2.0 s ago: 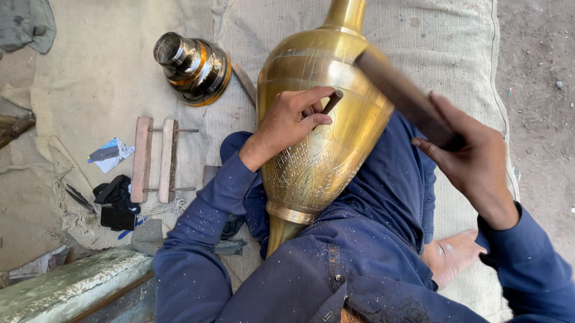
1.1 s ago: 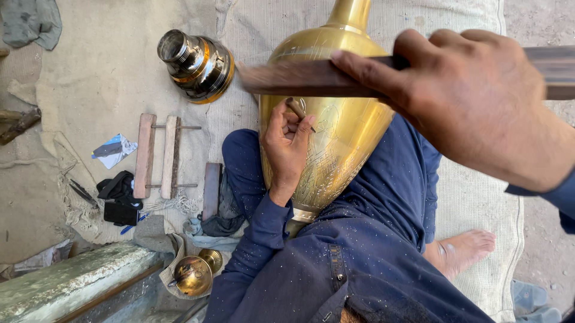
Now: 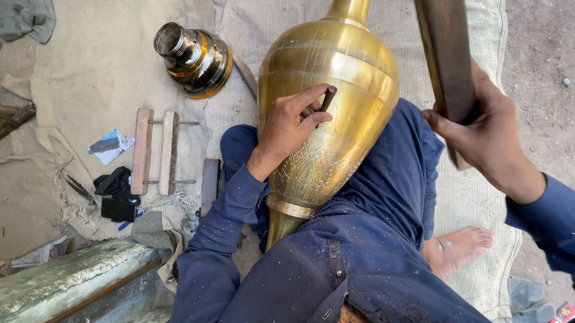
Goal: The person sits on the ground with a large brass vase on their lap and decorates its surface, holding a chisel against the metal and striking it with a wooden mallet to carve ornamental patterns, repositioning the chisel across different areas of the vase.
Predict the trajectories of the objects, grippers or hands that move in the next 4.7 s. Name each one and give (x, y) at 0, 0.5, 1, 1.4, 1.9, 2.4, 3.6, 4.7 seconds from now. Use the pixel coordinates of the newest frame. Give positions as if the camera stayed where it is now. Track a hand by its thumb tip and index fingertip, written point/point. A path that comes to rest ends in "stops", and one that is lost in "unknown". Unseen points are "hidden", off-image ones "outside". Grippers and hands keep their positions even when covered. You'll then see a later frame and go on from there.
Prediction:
small metal chisel: (325, 103) (305, 109) (296, 131) (299, 125) (303, 116) (316, 110) (327, 111) (353, 128)
dark wooden mallet stick: (449, 67) (416, 87) (418, 102) (414, 127) (437, 93) (409, 86) (425, 112) (407, 176)
left hand: (331, 118)/(329, 87) (317, 116)/(300, 90) (308, 124)/(298, 123) (306, 133)/(293, 127) (314, 120)/(300, 101) (325, 121)/(315, 100) (334, 124)/(328, 94) (350, 135)/(373, 119)
right hand: (425, 123)/(443, 61) (409, 105)/(376, 60) (386, 123)/(328, 92) (357, 128)/(299, 103) (421, 106)/(401, 64) (419, 123)/(397, 57) (429, 149)/(429, 83) (393, 207)/(424, 172)

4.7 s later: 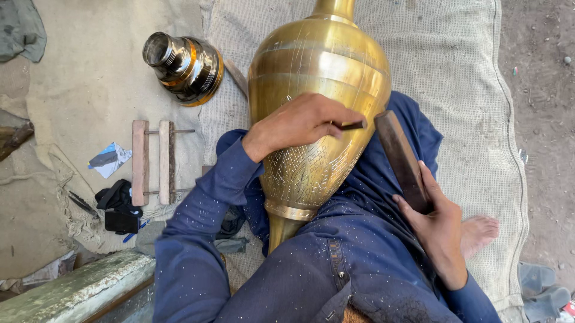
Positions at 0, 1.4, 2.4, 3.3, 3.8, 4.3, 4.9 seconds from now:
small metal chisel: (347, 127) (341, 128) (338, 131) (329, 115) (297, 113) (297, 120) (291, 122)
dark wooden mallet stick: (407, 170) (411, 160) (397, 167) (426, 120) (406, 92) (399, 91) (391, 92)
left hand: (344, 133)/(367, 116) (334, 141)/(355, 116) (332, 137)/(352, 123) (328, 129)/(337, 99) (308, 119)/(295, 95) (308, 122)/(291, 104) (304, 123)/(281, 111)
right hand: (394, 203)/(424, 165) (400, 194)/(430, 153) (392, 192)/(418, 157) (411, 160)/(424, 120) (405, 127)/(390, 61) (386, 122)/(354, 77) (386, 102)/(327, 78)

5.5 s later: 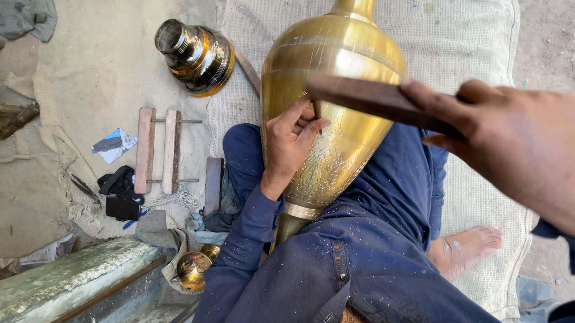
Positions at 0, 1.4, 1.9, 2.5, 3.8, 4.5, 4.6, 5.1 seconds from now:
small metal chisel: (317, 112) (323, 109) (325, 110) (312, 119) (307, 131) (319, 120) (324, 118) (350, 119)
dark wooden mallet stick: (422, 109) (422, 167) (440, 108) (430, 112) (445, 108) (441, 117) (432, 102) (448, 138)
left hand: (327, 121)/(315, 96) (333, 122)/(324, 93) (333, 122)/(325, 93) (324, 124)/(307, 104) (319, 132)/(300, 118) (330, 126)/(322, 108) (335, 125)/(327, 101) (347, 133)/(357, 105)
right hand: (427, 140)/(415, 79) (411, 183)/(427, 139) (424, 129)/(421, 74) (414, 122)/(374, 82) (419, 120)/(374, 84) (440, 132)/(394, 99) (436, 132)/(411, 84) (434, 182)/(451, 130)

